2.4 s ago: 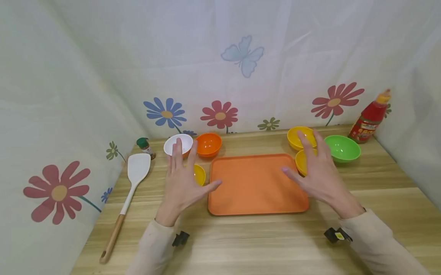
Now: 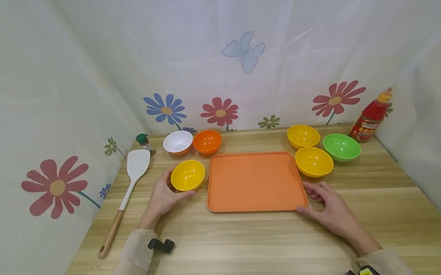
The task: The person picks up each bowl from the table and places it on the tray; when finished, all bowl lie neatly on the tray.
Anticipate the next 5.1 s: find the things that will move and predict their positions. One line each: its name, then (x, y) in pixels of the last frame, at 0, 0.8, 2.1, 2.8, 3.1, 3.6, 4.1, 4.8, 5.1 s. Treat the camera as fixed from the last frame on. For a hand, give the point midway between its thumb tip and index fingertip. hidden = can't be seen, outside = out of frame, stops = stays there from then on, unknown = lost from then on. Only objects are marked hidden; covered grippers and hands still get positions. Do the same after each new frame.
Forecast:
yellow plastic bowl: (187, 176) (208, 162) (264, 151) (279, 155) stops
left hand: (184, 176) (204, 162) (256, 152) (271, 155) (271, 155) (271, 154) (261, 143) (225, 132) (202, 128)

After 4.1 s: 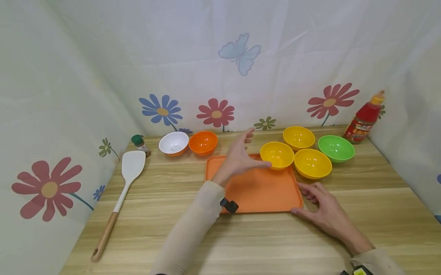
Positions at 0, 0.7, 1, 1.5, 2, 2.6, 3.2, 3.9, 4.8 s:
white bowl with orange outside: (174, 144) (174, 144) (174, 144) (174, 144) (174, 144) (174, 144) (174, 143) (173, 139) (203, 131)
left hand: (257, 145) (221, 133) (198, 129) (170, 128) (168, 135) (168, 141) (170, 145) (170, 140) (197, 132)

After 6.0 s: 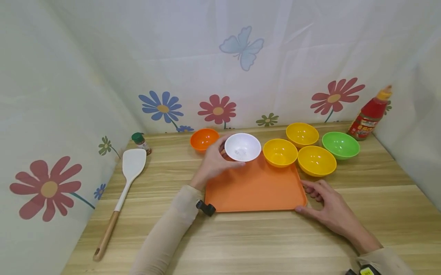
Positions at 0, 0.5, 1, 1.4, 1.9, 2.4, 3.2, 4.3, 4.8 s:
white bowl with orange outside: (243, 148) (245, 153) (246, 156) stops
left hand: (236, 148) (238, 152) (238, 157) (238, 157) (237, 152) (227, 140) (199, 130) (198, 140) (197, 140)

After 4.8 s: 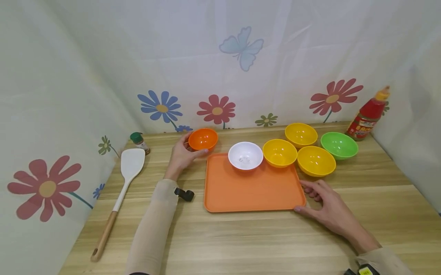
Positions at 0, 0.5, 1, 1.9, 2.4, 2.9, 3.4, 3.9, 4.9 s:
orange plastic bowl: (203, 141) (203, 137) (204, 142) (211, 156) (213, 156) stops
left hand: (196, 140) (195, 137) (196, 142) (204, 155) (206, 156) (207, 155) (202, 147) (204, 144) (201, 179)

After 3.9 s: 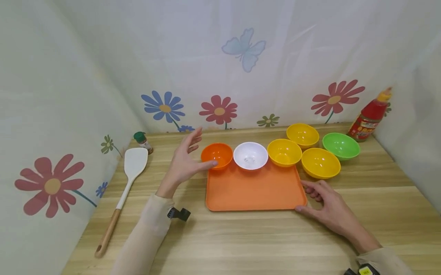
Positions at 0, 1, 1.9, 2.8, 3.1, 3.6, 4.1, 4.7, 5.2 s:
yellow plastic bowl: (320, 164) (320, 164) (320, 164) (320, 164) (320, 164) (320, 164) (321, 164) (326, 162) (314, 153)
left hand: (206, 144) (203, 179) (209, 190) unknown
right hand: (291, 192) (290, 192) (291, 192) (321, 171) (328, 165) (324, 163) (321, 164) (324, 162) (312, 154)

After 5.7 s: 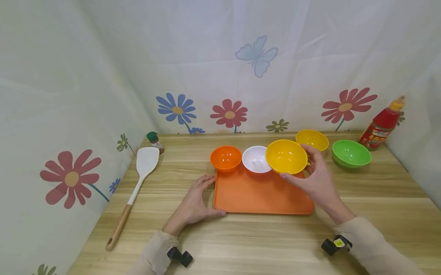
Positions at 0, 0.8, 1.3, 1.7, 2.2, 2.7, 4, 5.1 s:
yellow plastic bowl: (287, 158) (235, 178) (228, 189) stops
right hand: (286, 159) (237, 177) (228, 187) (227, 188) (229, 184) (241, 168) (346, 116) (356, 141)

